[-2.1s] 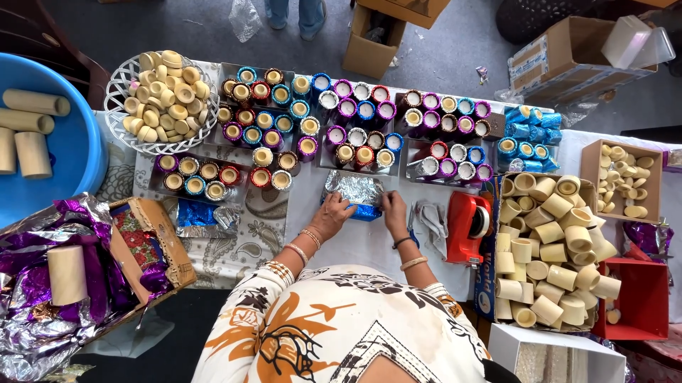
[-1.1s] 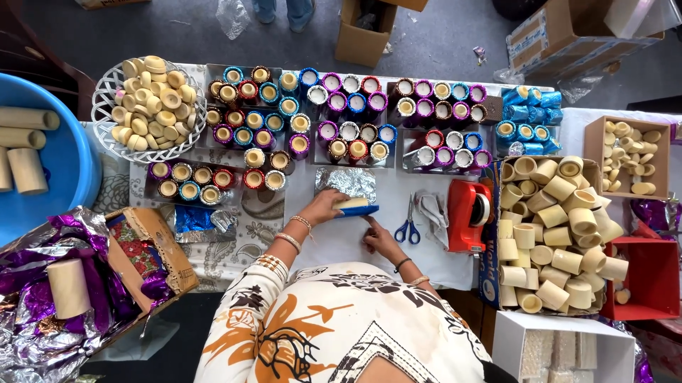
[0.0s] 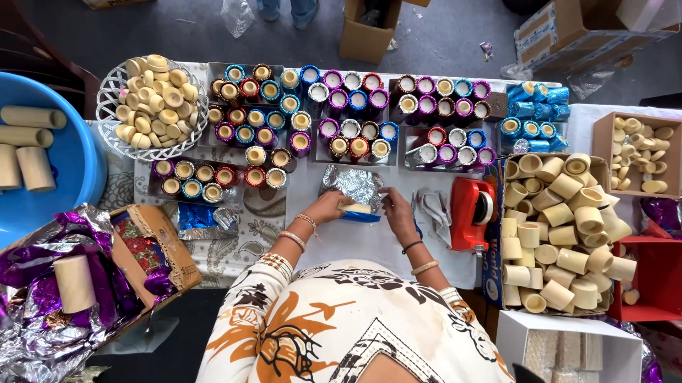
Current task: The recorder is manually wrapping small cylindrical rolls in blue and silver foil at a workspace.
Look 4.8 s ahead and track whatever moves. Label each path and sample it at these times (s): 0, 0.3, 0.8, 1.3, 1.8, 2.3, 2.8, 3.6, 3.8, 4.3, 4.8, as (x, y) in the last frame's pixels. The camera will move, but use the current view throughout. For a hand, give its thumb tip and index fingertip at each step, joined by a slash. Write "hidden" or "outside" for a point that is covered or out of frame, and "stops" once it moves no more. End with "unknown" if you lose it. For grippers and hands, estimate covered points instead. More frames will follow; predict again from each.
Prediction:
left hand: (342, 214)/(356, 202) (342, 213)/(353, 201) (331, 213)/(340, 196) (324, 197)/(324, 194) (331, 204)/(322, 209) (337, 213)/(341, 195) (341, 209)/(341, 200) (337, 208)/(350, 207) stops
right hand: (384, 201)/(380, 191) (361, 212)/(361, 206) (362, 220)/(358, 213) (362, 220)/(357, 211) (362, 222)/(357, 213) (362, 224)/(357, 215) (381, 204)/(385, 196) (372, 199)/(379, 185) (372, 201)/(379, 186) (372, 203)/(376, 191) (377, 200)/(379, 191)

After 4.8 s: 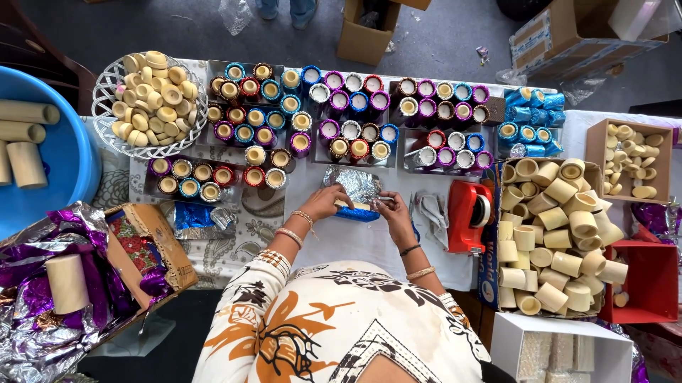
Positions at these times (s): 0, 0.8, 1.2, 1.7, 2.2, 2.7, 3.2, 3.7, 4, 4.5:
left hand: (339, 211)/(352, 209) (338, 210)/(351, 208) (338, 210)/(351, 207) (336, 211)/(351, 209) (337, 209)/(351, 206) (336, 207)/(347, 203) (328, 179)/(332, 170) (340, 187)/(341, 174) (344, 190)/(342, 183) (343, 200)/(342, 194)
right hand: (378, 202)/(380, 193) (357, 208)/(361, 198) (357, 208)/(359, 195) (367, 198)/(364, 193) (359, 212)/(355, 202) (355, 219)/(355, 201) (353, 219)/(351, 204) (355, 221)/(349, 204) (356, 216)/(351, 201) (354, 212)/(354, 193)

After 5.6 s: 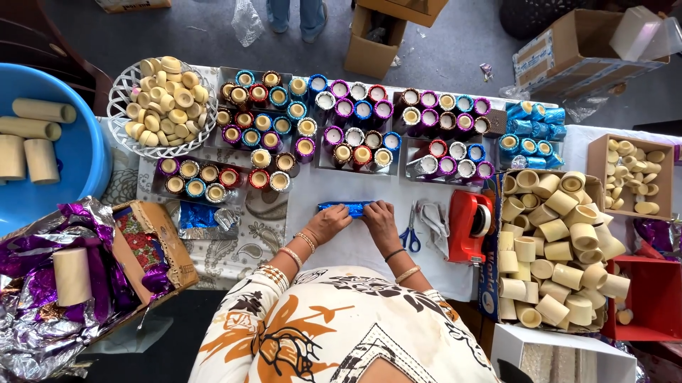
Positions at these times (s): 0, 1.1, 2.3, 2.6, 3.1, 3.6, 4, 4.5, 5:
blue and silver foil wrapper: (348, 210) (351, 210) (351, 209) (351, 209) (351, 209) (351, 205) (350, 200) stops
left hand: (343, 220)/(344, 219) (341, 218)/(343, 219) (327, 223)/(332, 217) (315, 212)/(320, 207) (319, 205)/(320, 195) (342, 219)/(348, 214) (340, 205)/(348, 200) stops
right hand: (359, 216)/(365, 214) (390, 226)/(385, 220) (364, 223)/(351, 209) (365, 222)/(352, 209) (366, 222)/(352, 209) (367, 219)/(354, 208) (367, 204)/(356, 197) (370, 210)/(358, 197) (448, 231)/(450, 225)

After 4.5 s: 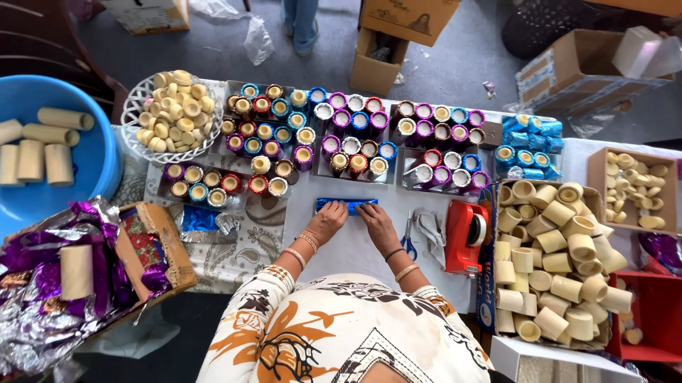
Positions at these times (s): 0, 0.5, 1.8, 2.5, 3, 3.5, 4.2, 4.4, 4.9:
right hand: (367, 218)/(357, 205) (444, 243)/(446, 237) (477, 267)/(484, 261) (480, 272)/(491, 264) (485, 274)/(495, 268) (489, 280)/(486, 278) (485, 277)/(483, 278) (476, 279)/(475, 278) (469, 274)/(472, 273)

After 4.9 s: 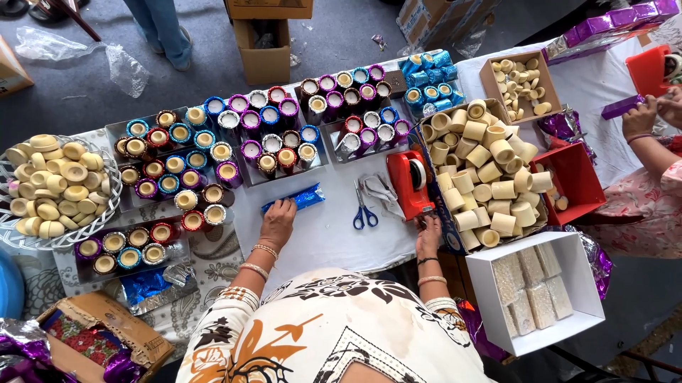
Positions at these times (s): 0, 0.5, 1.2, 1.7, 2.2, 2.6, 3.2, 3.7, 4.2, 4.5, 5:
left hand: (287, 212)/(292, 199) (287, 212)/(290, 199) (289, 212)/(292, 203) (289, 210)/(290, 203) (288, 211)/(291, 202) (282, 216)/(285, 207) (273, 220)/(278, 209) stops
right hand: (427, 214)/(429, 212) (386, 221)/(385, 221) (308, 191)/(312, 196) (308, 194)/(324, 202) (319, 197)/(324, 196) (308, 208)/(297, 194) (309, 212)/(300, 195) (422, 200)/(425, 196) (428, 197)/(432, 195) (428, 198)/(431, 196) (437, 197)/(439, 197)

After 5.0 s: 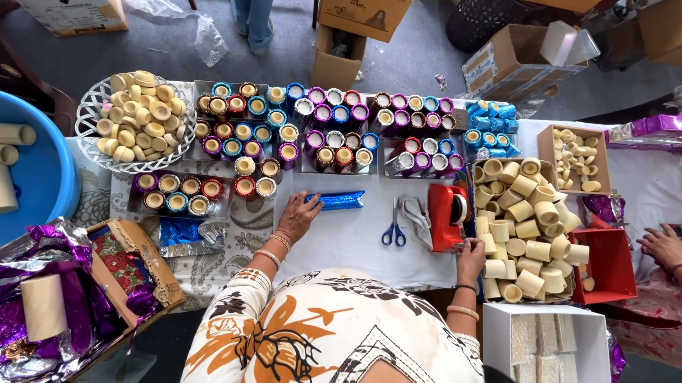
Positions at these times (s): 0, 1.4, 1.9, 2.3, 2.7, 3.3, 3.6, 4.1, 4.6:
left hand: (308, 210)/(321, 202) (309, 212)/(321, 203) (310, 212)/(321, 203) (311, 212)/(322, 202) (311, 211)/(322, 203) (329, 207)/(329, 192) (334, 212)/(338, 193) (343, 207)/(337, 186) (327, 210)/(334, 183)
right hand: (467, 238)/(469, 239) (366, 224)/(368, 222) (330, 199)/(330, 200) (327, 200)/(328, 198) (329, 203)/(334, 192) (359, 223)/(363, 219) (353, 222)/(352, 215) (344, 211)/(350, 195) (341, 204)/(343, 190)

